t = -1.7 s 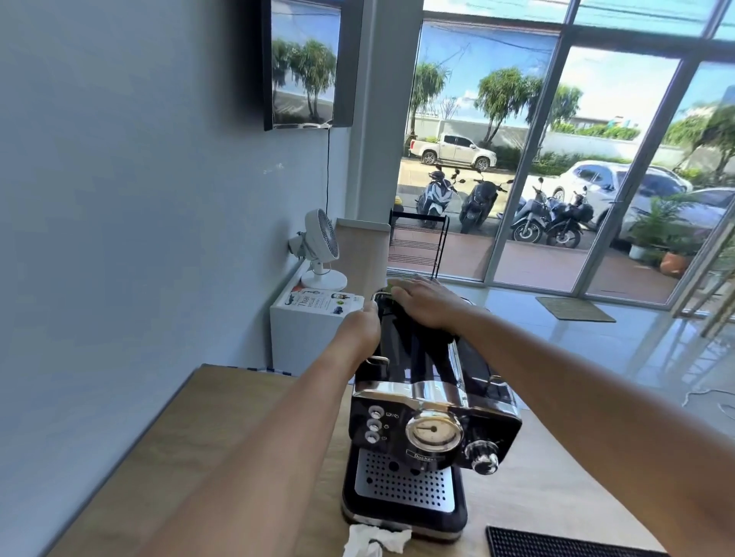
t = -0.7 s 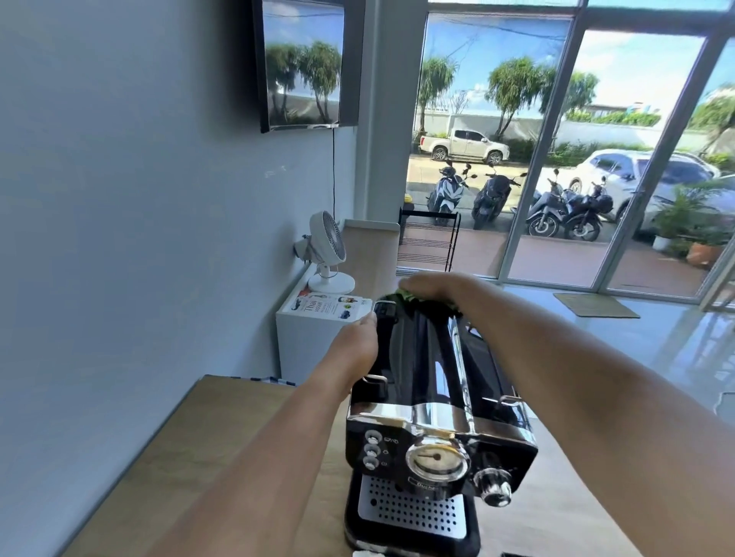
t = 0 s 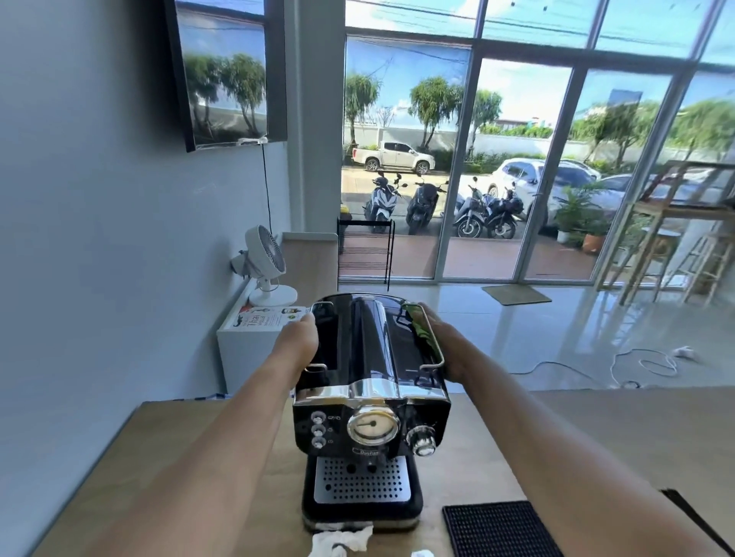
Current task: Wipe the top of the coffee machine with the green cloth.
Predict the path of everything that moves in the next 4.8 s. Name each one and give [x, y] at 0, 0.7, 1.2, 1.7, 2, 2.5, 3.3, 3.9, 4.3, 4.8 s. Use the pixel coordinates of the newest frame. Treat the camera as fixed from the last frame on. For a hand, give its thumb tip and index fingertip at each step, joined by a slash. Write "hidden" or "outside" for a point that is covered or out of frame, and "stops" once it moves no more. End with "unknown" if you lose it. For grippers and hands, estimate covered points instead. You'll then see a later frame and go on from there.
green cloth: [421, 327] [475, 400] [363, 323] [358, 313] [351, 340] [335, 344] [370, 412] [325, 407] [350, 417] [407, 419]
left hand: [303, 322]/[320, 335] [308, 315]/[310, 327] [309, 315]/[313, 325] [311, 315]/[314, 325] [311, 315]/[322, 330] [308, 312]/[310, 318] [309, 314]/[304, 322] [311, 315]/[310, 325] [308, 316]/[306, 330] [311, 315]/[313, 332]
right hand: [413, 314]/[404, 308] [474, 360]/[476, 323] [346, 333]/[370, 311] [354, 323]/[364, 298] [345, 344]/[346, 321] [330, 344]/[326, 324] [370, 415]/[349, 379] [339, 431]/[307, 402] [350, 420]/[330, 394] [407, 428]/[399, 382]

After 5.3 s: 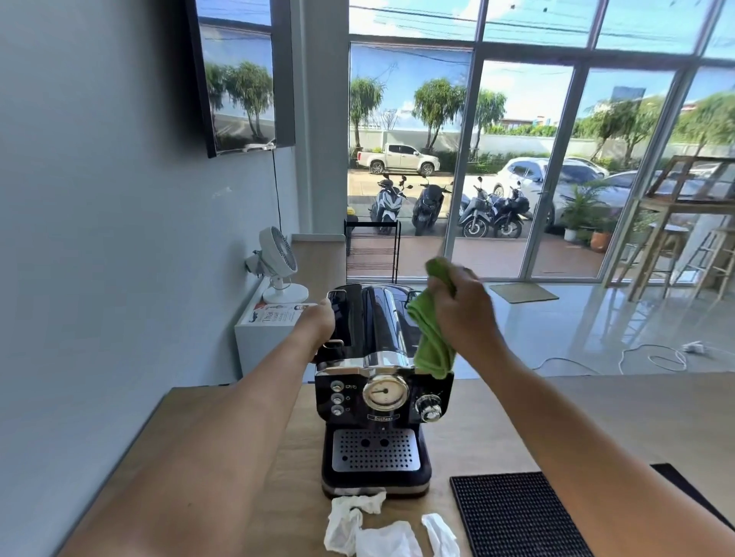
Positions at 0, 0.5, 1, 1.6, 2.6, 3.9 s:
green cloth: [432, 324] [361, 306] [351, 305] [346, 300] [402, 304] [380, 356]
right hand: [431, 278]/[434, 260] [350, 314]/[364, 290] [349, 312]/[353, 289] [345, 292]/[346, 280] [391, 289]/[387, 295] [419, 381]/[382, 350]

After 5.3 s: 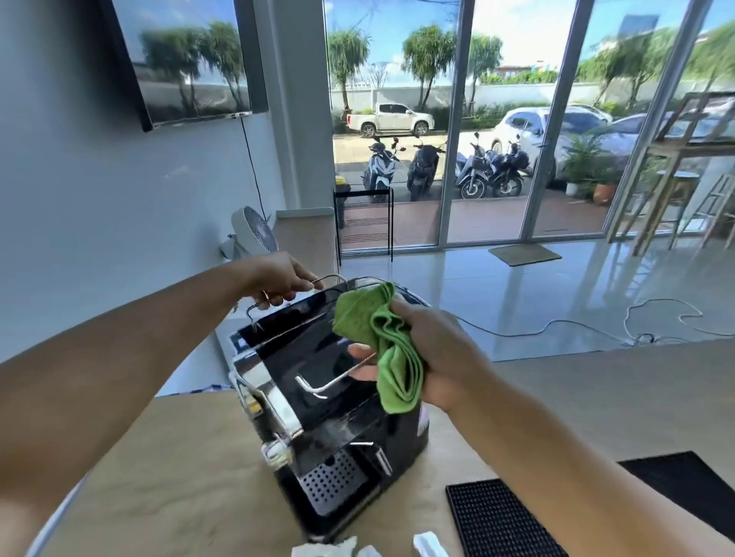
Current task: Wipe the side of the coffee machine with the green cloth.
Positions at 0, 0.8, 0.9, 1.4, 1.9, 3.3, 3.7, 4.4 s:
green cloth: [382, 342] [518, 373] [505, 366] [423, 298] [434, 396] [446, 337] [435, 377] [426, 393]
black espresso coffee machine: [331, 404] [353, 395] stops
left hand: [311, 287]/[322, 291] [398, 271]/[400, 264] [415, 281]/[415, 273] [420, 293]/[408, 277] [422, 293]/[412, 283] [412, 293]/[408, 283] stops
right hand: [386, 301]/[363, 316] [538, 337]/[510, 331] [517, 333]/[497, 332] [429, 283]/[404, 284] [436, 357]/[423, 346] [453, 300]/[430, 309] [428, 401]/[440, 362] [395, 420]/[422, 378]

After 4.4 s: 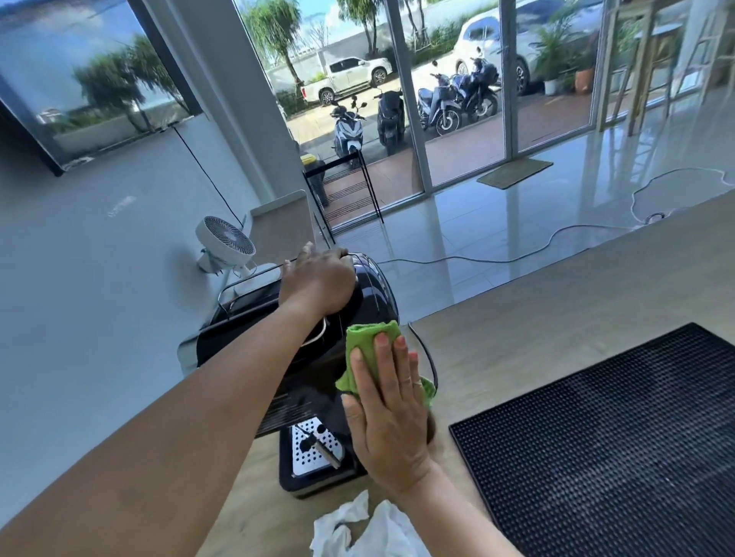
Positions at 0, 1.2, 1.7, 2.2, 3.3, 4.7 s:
green cloth: [373, 354] [401, 319] [391, 297] [392, 300] [385, 280] [395, 340]
right hand: [350, 388]/[363, 341] [408, 318]/[392, 308] [397, 295]/[386, 281] [397, 299]/[385, 278] [391, 279]/[373, 266] [388, 354]/[418, 311]

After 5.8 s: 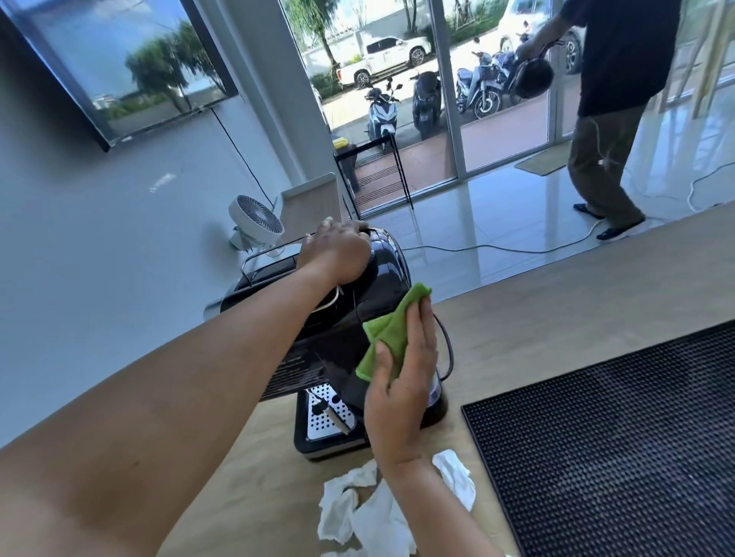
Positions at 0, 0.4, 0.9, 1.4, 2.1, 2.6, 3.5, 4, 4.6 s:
green cloth: [390, 333] [392, 334] [403, 359] [423, 402] [422, 358] [417, 342] [425, 356] [421, 327] [419, 310]
right hand: [387, 340]/[415, 304] [381, 336]/[411, 310] [392, 369]/[416, 340] [412, 413]/[434, 388] [440, 328]/[427, 319] [429, 304]/[417, 284] [427, 309]/[419, 299] [413, 293]/[398, 298] [387, 280]/[390, 297]

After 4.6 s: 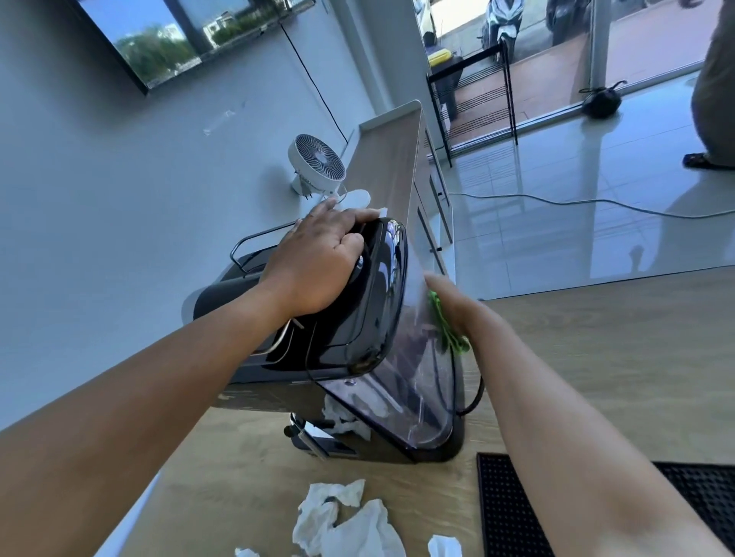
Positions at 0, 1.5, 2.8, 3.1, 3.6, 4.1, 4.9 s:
green cloth: [446, 325] [348, 385] [423, 426] [416, 334] [430, 297] [439, 382] [419, 249]
left hand: [355, 231]/[384, 204] [354, 239]/[365, 203] [360, 237]/[373, 205] [358, 236]/[370, 207] [359, 235]/[376, 208] stops
right hand: [412, 278]/[409, 303] [362, 379]/[412, 339] [447, 388]/[448, 373] [427, 297]/[388, 299] [418, 286]/[410, 276] [436, 328]/[412, 329] [419, 258]/[391, 267]

